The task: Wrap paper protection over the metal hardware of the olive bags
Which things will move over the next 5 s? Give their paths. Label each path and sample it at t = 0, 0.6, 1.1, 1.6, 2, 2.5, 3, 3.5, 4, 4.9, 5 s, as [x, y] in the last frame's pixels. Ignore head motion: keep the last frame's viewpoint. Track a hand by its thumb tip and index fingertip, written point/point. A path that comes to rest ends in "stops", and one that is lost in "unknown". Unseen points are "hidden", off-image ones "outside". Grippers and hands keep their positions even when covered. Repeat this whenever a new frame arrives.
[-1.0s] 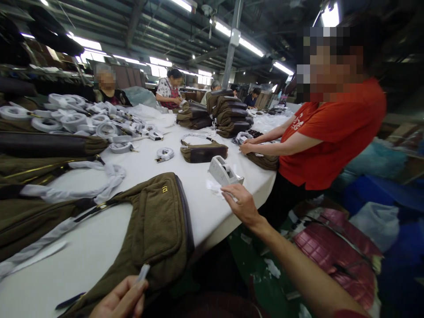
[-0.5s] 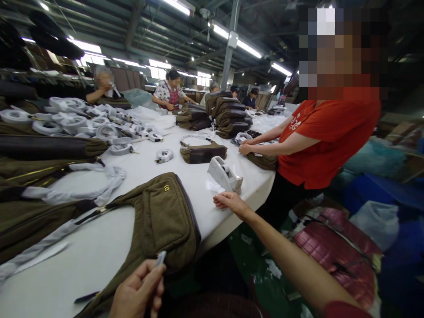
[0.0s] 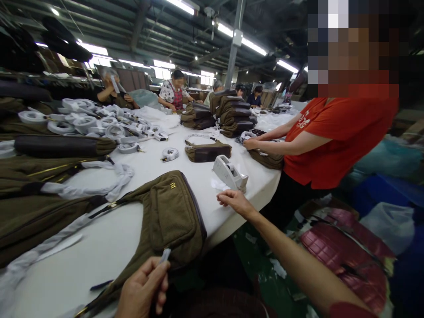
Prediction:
olive shoulder bag: [171, 219] [170, 220] [172, 218] [170, 221] [164, 223] [156, 227] [157, 228] [155, 229] stops
small white paper sleeve: [166, 255] [165, 260] [165, 260] [164, 260] [165, 266] [161, 274] [163, 273] [164, 273] [160, 275] [157, 279] [158, 275]
left hand: [172, 261]/[164, 279] [170, 264]/[162, 281] [171, 264]/[164, 279] [168, 263]/[163, 276] [166, 273]/[163, 287] [162, 279]/[161, 295] [162, 280]/[165, 291] [164, 279]/[167, 293] [161, 282]/[159, 300] [157, 281]/[156, 291] [155, 280]/[158, 292]
right hand: [219, 198]/[218, 201] [246, 173]/[246, 174] [243, 175]/[245, 176] [252, 196]/[256, 199] [169, 277]/[169, 281] [162, 274]/[168, 282] [160, 278]/[162, 280] [158, 275]/[168, 281] [160, 282]/[162, 286] [174, 286]/[156, 280] [176, 293]/[161, 287]

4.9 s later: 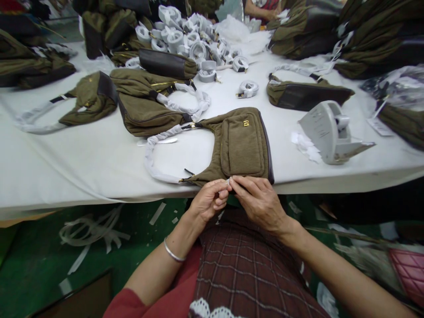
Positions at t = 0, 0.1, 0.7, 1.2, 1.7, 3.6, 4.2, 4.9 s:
olive shoulder bag: [241, 147] [242, 147] [239, 148] [245, 147] [237, 142] stops
small white paper sleeve: [229, 183] [230, 181] [232, 187] [281, 154] stops
small white paper sleeve: hidden hidden hidden hidden hidden [306, 147] [323, 151] [269, 167]
left hand: [231, 184]/[228, 189] [230, 183]/[229, 190] [236, 189]/[234, 201] [201, 173]/[206, 173] [231, 190]/[236, 193] [142, 187]/[148, 184] [244, 187]/[249, 187] [270, 169]/[262, 174]
right hand: [241, 194]/[229, 183] [243, 199]/[233, 189] [233, 180]/[229, 188] [259, 177]/[257, 185] [273, 157]/[271, 151] [312, 149]/[314, 149] [330, 146]/[330, 149] [275, 171]/[271, 169]

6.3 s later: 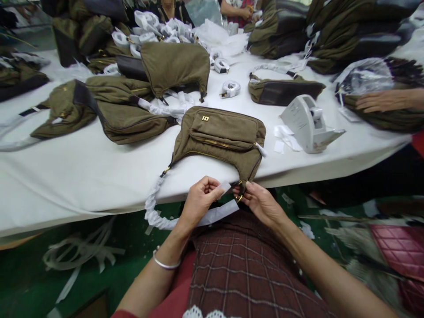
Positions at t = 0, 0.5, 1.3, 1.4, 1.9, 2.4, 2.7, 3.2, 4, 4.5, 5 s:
small white paper sleeve: [225, 187] [226, 187] [224, 179] [223, 177] [228, 177] [237, 178] [241, 181] [237, 180] [230, 180] [232, 180] [232, 187]
left hand: [224, 189]/[219, 188] [222, 186]/[222, 192] [220, 182]/[222, 182] [220, 181]/[222, 180] [223, 179]/[226, 176] [236, 181]/[236, 180] [238, 177]/[238, 181] [240, 179]/[240, 182] [231, 184]/[232, 181] [234, 184]/[228, 180] [237, 187]/[229, 187]
right hand: [245, 185]/[241, 185] [246, 177]/[244, 178] [247, 176]/[243, 178] [247, 176]/[243, 177] [247, 177]/[243, 179] [245, 178]/[240, 183] [244, 180]/[245, 193] [242, 180]/[239, 176] [239, 181]/[239, 184] [240, 185]/[238, 187] [238, 191]/[231, 188]

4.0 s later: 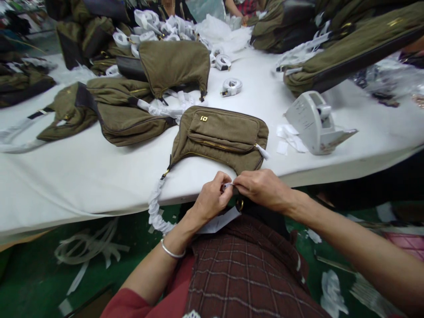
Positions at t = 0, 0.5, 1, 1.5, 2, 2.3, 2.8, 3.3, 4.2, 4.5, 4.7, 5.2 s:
small white paper sleeve: [229, 184] [231, 184] [230, 191] [234, 192] [233, 194] [233, 192] [244, 189] [240, 189] [238, 193] [235, 196] stops
left hand: [229, 188]/[231, 185] [232, 189]/[227, 184] [236, 192]/[228, 191] [237, 195]/[230, 200] [235, 194]/[227, 200] [235, 192]/[227, 199] [245, 191]/[236, 196] [238, 193]/[234, 198] [238, 196]/[235, 200] [238, 198]/[234, 201] [235, 198]/[232, 202] [235, 199]/[230, 204]
right hand: [238, 185]/[239, 188] [239, 190]/[237, 191] [237, 196]/[230, 193] [241, 195]/[235, 193] [356, 148]/[355, 141] [354, 125]/[345, 132] [358, 124]/[360, 127] [351, 153]/[358, 154] [243, 193]/[243, 201] [239, 192]/[239, 202] [238, 192]/[237, 201] [232, 199]/[232, 203]

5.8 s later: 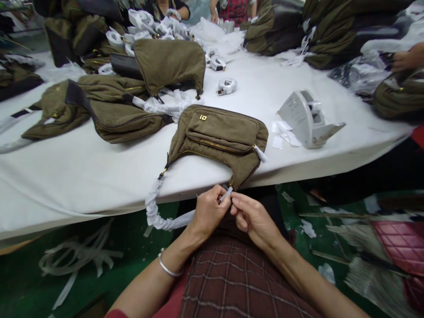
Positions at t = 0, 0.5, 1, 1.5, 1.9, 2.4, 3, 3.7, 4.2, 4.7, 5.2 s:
olive shoulder bag: [221, 136] [226, 135] [226, 134] [226, 133] [226, 132] [227, 131] [226, 132] [226, 139] [224, 148] [250, 117] [291, 69]
small white paper sleeve: [228, 193] [225, 189] [225, 189] [221, 187] [219, 186] [217, 187] [219, 186] [217, 188] [211, 187] [213, 143] hidden
left hand: [227, 196]/[226, 201] [219, 193]/[221, 196] [221, 194]/[222, 196] [217, 189]/[218, 194] [216, 189]/[218, 193] [216, 190]/[217, 194] [217, 189]/[213, 194] [214, 194]/[215, 188] [203, 190]/[206, 180] [182, 182]/[189, 172] [187, 163]/[191, 153]
right hand: [235, 198]/[230, 196] [234, 191]/[229, 179] [229, 183]/[228, 186] [234, 182]/[231, 185] [231, 184]/[222, 173] [225, 183]/[227, 187] [232, 195]/[223, 189] [221, 189]/[219, 190] [232, 128]/[233, 123] [253, 90]/[252, 94] unknown

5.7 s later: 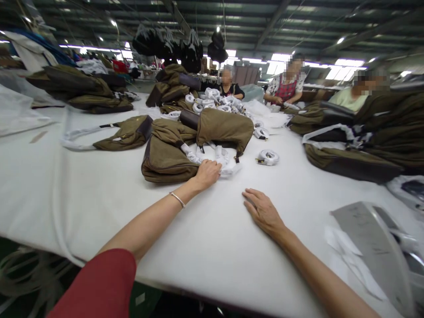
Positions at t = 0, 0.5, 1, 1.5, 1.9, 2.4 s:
olive shoulder bag: [225, 129] [229, 149] [255, 197] [263, 242] [253, 236] [262, 236]
left hand: [219, 174]/[221, 170] [245, 28]/[245, 39] outside [192, 133]/[188, 125] [220, 220]/[222, 216] [252, 270]/[246, 258]
right hand: [246, 203]/[242, 195] [250, 199]/[263, 180] [304, 217]/[300, 202] [319, 205]/[318, 192] [300, 248]/[306, 224] [289, 246]/[290, 229]

